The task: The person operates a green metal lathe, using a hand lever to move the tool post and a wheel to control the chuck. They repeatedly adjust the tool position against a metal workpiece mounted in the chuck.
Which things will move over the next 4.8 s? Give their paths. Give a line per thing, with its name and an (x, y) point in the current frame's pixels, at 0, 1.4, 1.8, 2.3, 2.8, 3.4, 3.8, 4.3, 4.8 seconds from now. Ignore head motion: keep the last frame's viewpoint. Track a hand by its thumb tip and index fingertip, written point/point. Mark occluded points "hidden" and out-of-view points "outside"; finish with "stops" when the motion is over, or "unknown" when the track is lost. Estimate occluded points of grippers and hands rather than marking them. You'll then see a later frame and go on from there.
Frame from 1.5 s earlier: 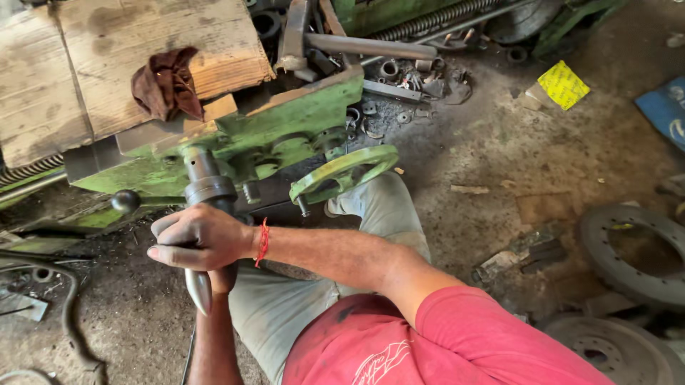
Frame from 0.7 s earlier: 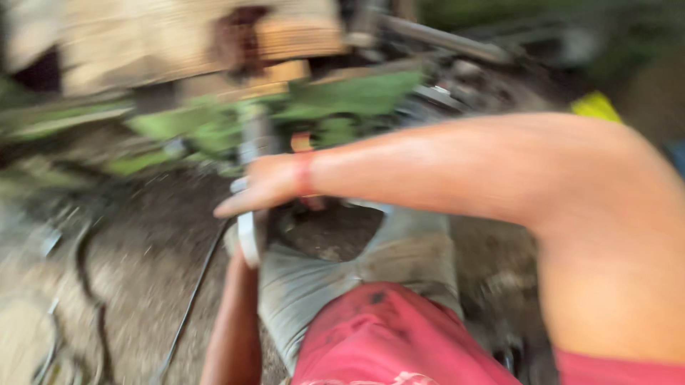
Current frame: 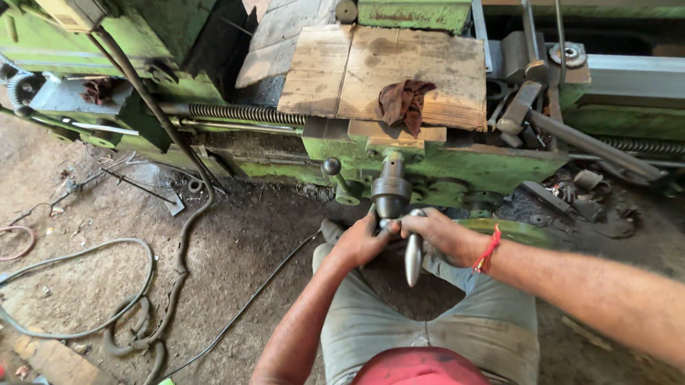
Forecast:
steel ball crank handle with tapered grip: (402, 233) (402, 242) (390, 236) (379, 242) (374, 240) (373, 234) (373, 229) (369, 233) (365, 226)
left hand: (398, 225)/(384, 216) (396, 216)/(371, 210) (384, 193)/(385, 210) (426, 205)/(414, 212) (434, 211)/(415, 216) (440, 217)/(423, 221) (360, 208)/(360, 207) (355, 222)/(358, 241) (359, 216)/(360, 226)
right hand: (401, 226)/(400, 234) (408, 251)/(382, 232) (386, 240)/(392, 240) (363, 232)/(358, 237) (354, 230)/(346, 234) (355, 226)/(339, 228) (433, 203)/(397, 219) (386, 225)/(392, 239) (393, 230)/(382, 231)

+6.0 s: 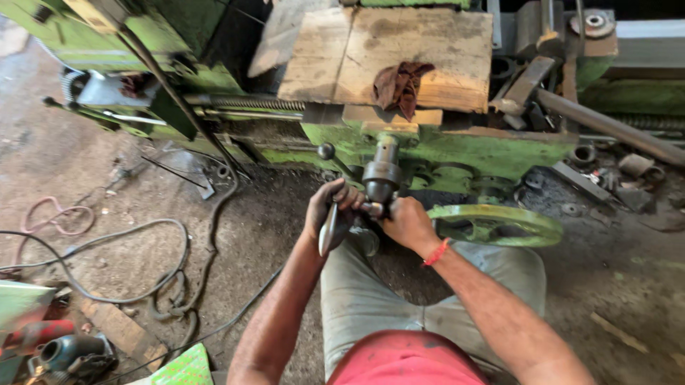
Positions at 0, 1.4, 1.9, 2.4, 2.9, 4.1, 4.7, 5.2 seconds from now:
steel ball crank handle with tapered grip: (355, 212) (407, 151) (391, 172) (376, 204) (371, 181) (371, 183) (380, 188) (397, 194)
left hand: (340, 177)/(337, 197) (396, 127)/(408, 126) (380, 141)/(379, 137) (442, 317)/(435, 318) outside (356, 162)/(365, 166) (391, 140)/(387, 161) (431, 147)/(418, 167)
right hand: (382, 216)/(393, 216) (401, 180)/(409, 184) (391, 184)/(392, 177) (397, 203)/(406, 200) (385, 201)/(404, 199) (390, 192)/(393, 188) (383, 190)/(383, 191) (379, 191)/(380, 185)

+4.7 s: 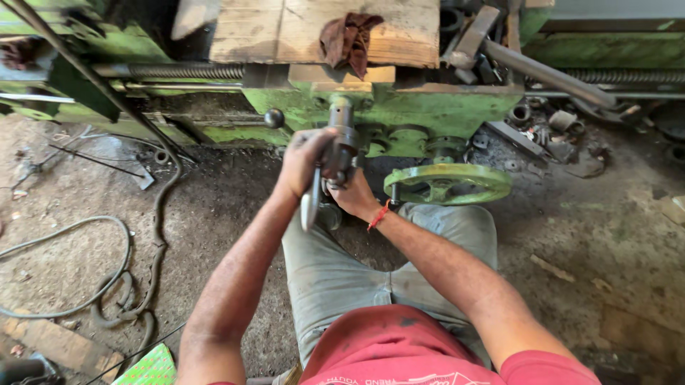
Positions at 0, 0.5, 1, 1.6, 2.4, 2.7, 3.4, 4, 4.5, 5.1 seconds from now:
steel ball crank handle with tapered grip: (324, 182) (342, 186) (346, 183) (351, 188) (367, 190) (363, 194) (355, 191) (345, 199) (342, 188) (328, 190)
left hand: (330, 132)/(328, 155) (372, 139)/(361, 159) (345, 137)/(346, 138) (342, 183)/(345, 178) (358, 184)/(322, 180) (353, 190)/(320, 179) (333, 160)/(327, 164) (359, 149)/(352, 161) (383, 157)/(369, 168) (308, 174)/(317, 176)
right hand: (328, 182)/(328, 182) (324, 183)/(324, 176) (334, 179)/(323, 174) (337, 184)/(340, 187) (376, 203)/(348, 186) (373, 207)/(348, 191) (356, 197)/(352, 187) (331, 195)/(330, 191) (305, 194)/(303, 180) (359, 161)/(348, 182)

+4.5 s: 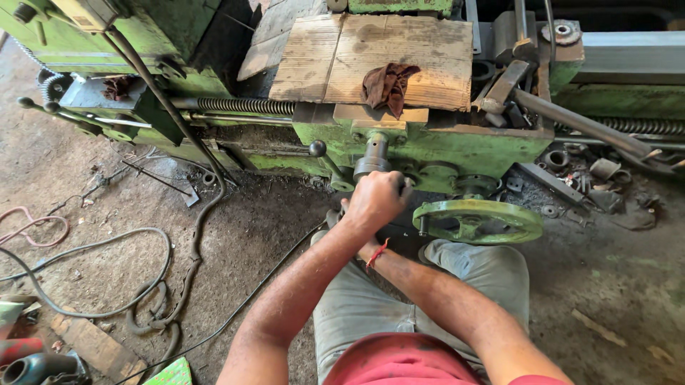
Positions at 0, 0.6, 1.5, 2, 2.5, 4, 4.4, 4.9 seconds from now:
steel ball crank handle with tapered grip: (369, 209) (356, 209) (350, 205) (350, 202) (349, 199) (368, 214) (377, 197) (386, 208)
left hand: (409, 181)/(396, 190) (339, 194)/(347, 197) (341, 197)/(351, 204) (329, 185)/(347, 176) (322, 174)/(340, 177) (394, 172)/(383, 192) (370, 169)/(363, 166) (376, 198)/(373, 202)
right hand: (334, 213)/(333, 200) (387, 183)/(376, 202) (381, 205)/(371, 211) (381, 206)/(367, 204) (382, 203)/(365, 201) (381, 184)/(360, 182) (389, 175)/(362, 181) (378, 207)/(371, 201)

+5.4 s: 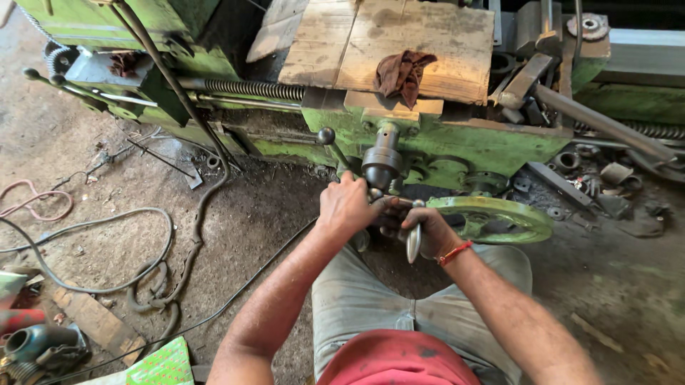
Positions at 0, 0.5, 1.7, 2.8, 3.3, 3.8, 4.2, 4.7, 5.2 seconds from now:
steel ball crank handle with tapered grip: (399, 210) (392, 222) (377, 202) (352, 197) (354, 189) (349, 199) (359, 200) (376, 206) (367, 199)
left hand: (396, 202)/(360, 193) (366, 198)/(355, 189) (420, 173)/(404, 183) (418, 194)/(416, 201) (326, 162)/(336, 161) (332, 167)/(331, 186) (360, 167)/(362, 181) (417, 182)/(403, 192) (430, 207)/(428, 213)
right hand: (408, 224)/(384, 201) (398, 228)/(377, 209) (347, 203)/(347, 203) (348, 201)/(337, 201) (395, 182)/(382, 190) (383, 193)/(375, 202) (391, 196)/(373, 201) (375, 197)/(357, 193) (356, 180)/(349, 184)

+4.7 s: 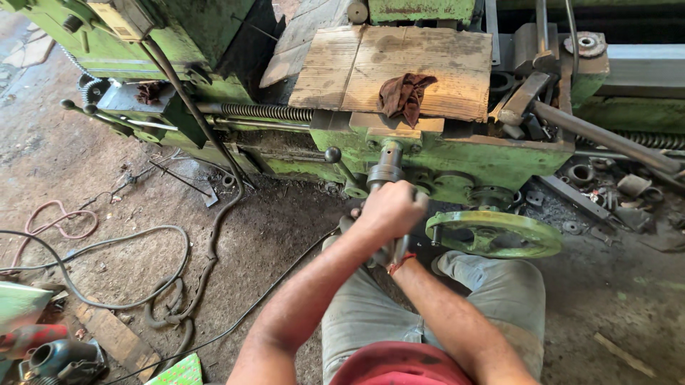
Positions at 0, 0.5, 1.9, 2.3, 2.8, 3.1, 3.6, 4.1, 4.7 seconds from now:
steel ball crank handle with tapered grip: (382, 219) (373, 213) (382, 218) (382, 213) (401, 218) (405, 220) (401, 218) (377, 211) (368, 206)
left hand: (420, 195)/(407, 205) (436, 220)/(433, 226) (411, 231)/(409, 230) (405, 228)/(400, 229) (434, 201)/(429, 204) (439, 206)/(430, 211) (433, 212)/(429, 199) (369, 210)/(371, 197) (352, 205)/(348, 197)
right hand: (382, 211)/(364, 207) (362, 194)/(356, 198) (393, 233)/(380, 231) (395, 236)/(384, 241) (426, 224)/(415, 238) (422, 232)/(411, 246) (416, 242)/(405, 254) (426, 237)/(417, 252) (411, 229)/(405, 244)

